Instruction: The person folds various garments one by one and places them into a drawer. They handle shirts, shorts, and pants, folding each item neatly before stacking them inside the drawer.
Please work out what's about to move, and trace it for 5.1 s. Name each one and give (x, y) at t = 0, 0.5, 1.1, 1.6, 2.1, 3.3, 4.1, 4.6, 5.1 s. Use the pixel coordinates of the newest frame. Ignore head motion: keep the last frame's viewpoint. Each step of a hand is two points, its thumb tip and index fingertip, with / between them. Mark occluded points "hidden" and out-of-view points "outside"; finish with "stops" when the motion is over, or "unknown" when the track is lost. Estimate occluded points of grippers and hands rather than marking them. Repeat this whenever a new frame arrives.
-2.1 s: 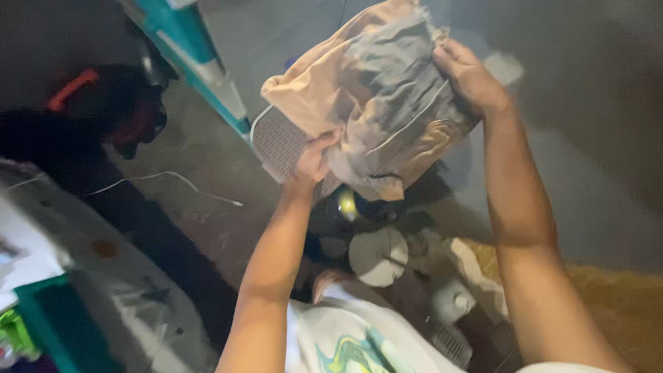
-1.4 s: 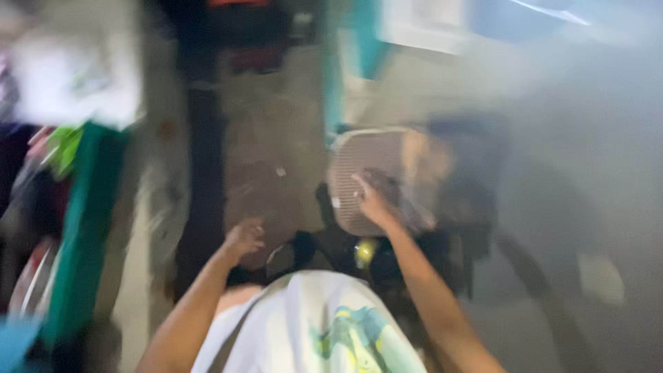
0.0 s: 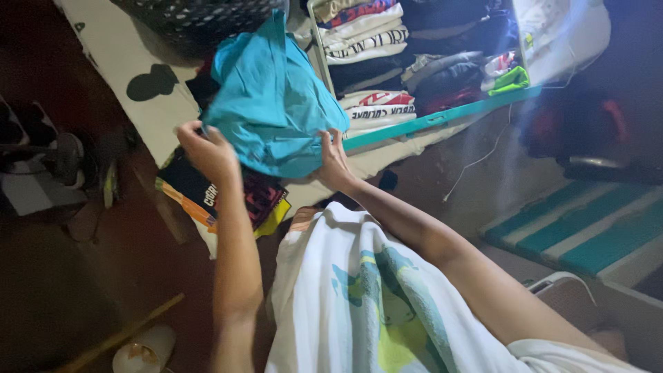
teal shorts: (275, 109) (362, 63) (598, 97) outside outside (468, 107) (418, 113) stops
black shorts with olive stripe: hidden (256, 111) (256, 111) (256, 111) (256, 111) (256, 111) (259, 149) (258, 157) (356, 111)
left hand: (217, 125)/(205, 121) (356, 119)/(387, 96) outside (626, 141)/outside (537, 61)/(554, 8) (397, 106)/(386, 81) (245, 166)/(202, 161) (243, 169)/(216, 162) (358, 113)/(354, 101)
right hand: (311, 174)/(314, 136) (362, 134)/(384, 97) (521, 164)/(518, 144) outside/(641, 72) (580, 127)/(548, 88) (473, 138)/(474, 131) (329, 170)/(331, 158) (308, 150)/(312, 135) (426, 128)/(389, 130)

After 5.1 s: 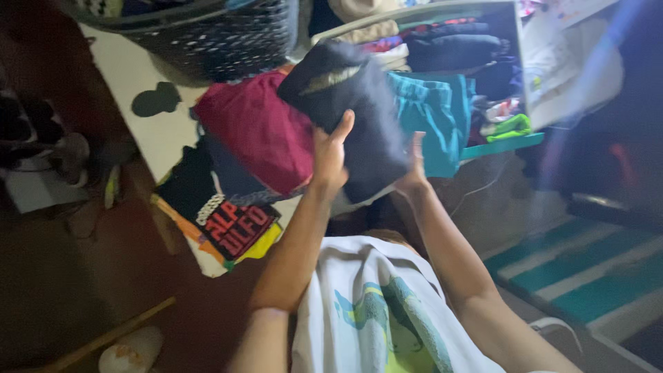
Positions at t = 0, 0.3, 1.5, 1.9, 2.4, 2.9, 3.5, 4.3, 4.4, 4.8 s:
teal shorts: (433, 119) (433, 119) (421, 198) (448, 292) (534, 342) outside hidden hidden hidden hidden
black shorts with olive stripe: (350, 116) (484, 69) (473, 169) (516, 295) outside outside outside hidden hidden hidden
maroon garment: (259, 130) (259, 130) (259, 130) (259, 130) (259, 130) (259, 130) (259, 130) (259, 130) (259, 130) (246, 124)
left hand: (349, 115)/(347, 104) (412, 107)/(414, 98) (395, 164)/(410, 147) (473, 249)/(464, 240) outside/(596, 367) outside/(560, 356) (507, 342)/(514, 329) (262, 164)/(237, 162) (263, 161)/(239, 162) (258, 162)/(243, 160)
right hand: (420, 140)/(385, 140) (509, 112)/(487, 93) (483, 183)/(461, 187) (498, 317)/(473, 311) outside outside outside (355, 195)/(346, 181) (339, 191)/(329, 179) (302, 180)/(293, 160)

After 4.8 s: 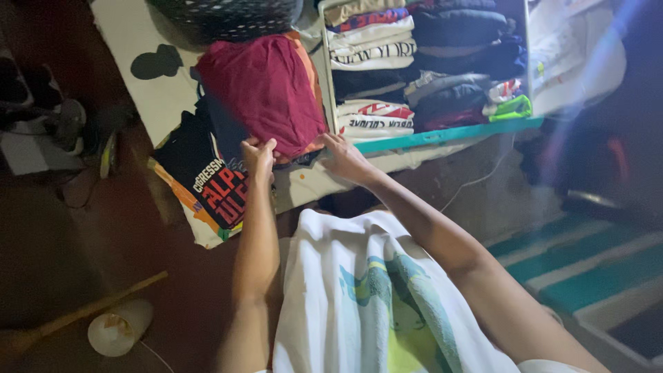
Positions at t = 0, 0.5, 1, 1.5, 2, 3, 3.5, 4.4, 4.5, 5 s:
maroon garment: (261, 95) (308, 55) (398, 37) (392, 104) (387, 101) (423, 90) (527, 6) (502, 67) (504, 64) (515, 42)
left hand: (274, 138)/(258, 135) (309, 45)/(303, 12) (399, 82)/(403, 74) (377, 116)/(368, 114) (385, 83)/(352, 71) (446, 66)/(451, 52) (554, 3)/outside (493, 90)/(491, 86) (497, 88)/(494, 87) (494, 95)/(503, 90)
right hand: (322, 163)/(315, 140) (366, 48)/(361, 25) (471, 95)/(465, 72) (438, 120)/(445, 96) (436, 93)/(465, 75) (455, 85)/(444, 79) (535, 47)/(534, 38) (565, 53)/(557, 53) (553, 34)/(546, 32) (494, 44)/(490, 39)

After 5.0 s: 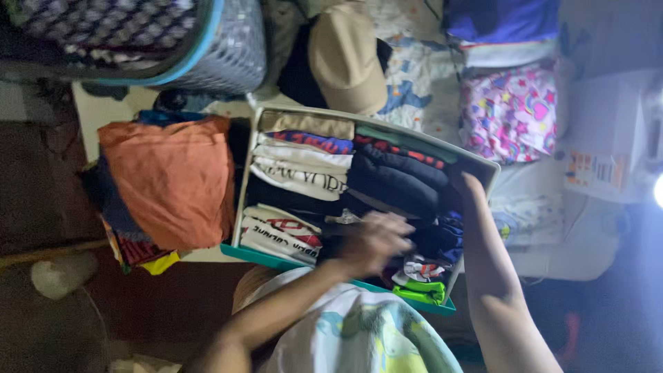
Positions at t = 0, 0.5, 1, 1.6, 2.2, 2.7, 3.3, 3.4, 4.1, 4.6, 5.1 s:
orange shirt: (171, 181) (171, 181) (137, 159) (82, 170) (122, 170) (86, 179) outside outside outside outside outside
dark gray folded garment: (112, 202) (112, 202) (112, 202) (112, 202) (112, 202) (112, 202) (138, 178) (137, 171) (62, 183) outside outside
left hand: (387, 245)/(398, 244) (185, 227)/(174, 219) (124, 201)/(109, 184) (50, 222)/(60, 206) (70, 175)/(84, 160) (110, 216)/(104, 190) outside outside outside outside outside
right hand: (447, 170)/(447, 162) (343, 203)/(344, 182) (168, 214)/(164, 187) (141, 225)/(127, 211) (183, 176)/(177, 168) (123, 201)/(114, 187) (168, 231)/(158, 219) (173, 222)/(164, 212) (96, 128)/(109, 101) (52, 188)/(86, 164) (103, 209)/(110, 191)

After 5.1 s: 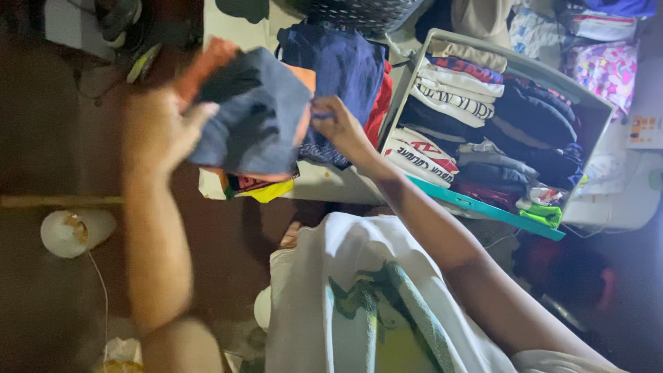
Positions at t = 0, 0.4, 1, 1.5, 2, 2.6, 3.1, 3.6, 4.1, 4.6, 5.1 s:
orange shirt: (212, 64) (189, 84) (241, 162) stops
dark gray folded garment: (252, 114) (252, 111) (297, 192) stops
blue patterned shorts: (337, 83) (337, 83) (334, 91) (352, 80) (367, 66) (540, 69) outside outside outside (642, 129) (542, 154)
left hand: (220, 111)/(186, 108) (205, 140)/(194, 137) (297, 123)/(310, 117) (322, 61)/(315, 44) (332, 114)/(365, 75) (413, 68)/(419, 38) (557, 96)/(551, 67) (631, 101)/(652, 69) (595, 167)/(605, 146) (593, 162)/(581, 144) (541, 158)/(527, 152)
right hand: (317, 123)/(317, 108) (329, 155)/(329, 145) (363, 135)/(358, 130) (368, 116)/(378, 116) (374, 102)/(379, 101) (489, 161)/(493, 153) (523, 145)/(526, 141) (525, 142)/(538, 135) (516, 146)/(524, 131) (520, 157)/(535, 142) (544, 167)/(559, 151)

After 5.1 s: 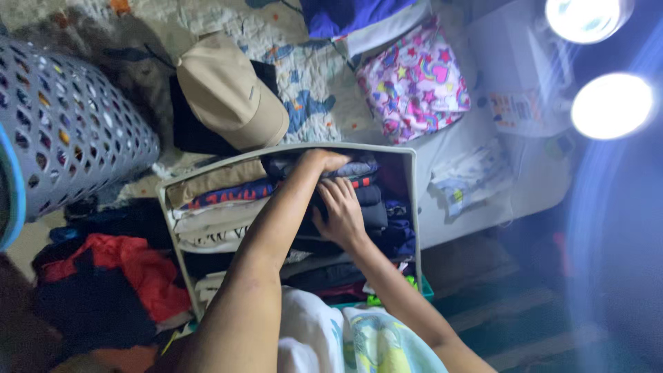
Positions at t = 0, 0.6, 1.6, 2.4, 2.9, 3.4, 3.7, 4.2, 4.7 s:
blue patterned shorts: (337, 166) (314, 171) (258, 200) stops
dark navy garment: (93, 306) (93, 306) outside outside outside outside outside outside outside
left hand: (357, 155)/(353, 145) (318, 172)/(305, 154) (89, 358)/(77, 350) outside outside (97, 361)/(84, 347) (80, 309)/(66, 302) (99, 317)/(111, 307) (202, 330)/(207, 284)
right hand: (312, 213)/(318, 183) (318, 214)/(317, 189) (220, 302)/(207, 286) (74, 372)/(80, 343) (122, 352)/(97, 330) (142, 298)/(159, 277) (107, 308)/(119, 277) (97, 317)/(116, 307) (273, 288)/(275, 269)

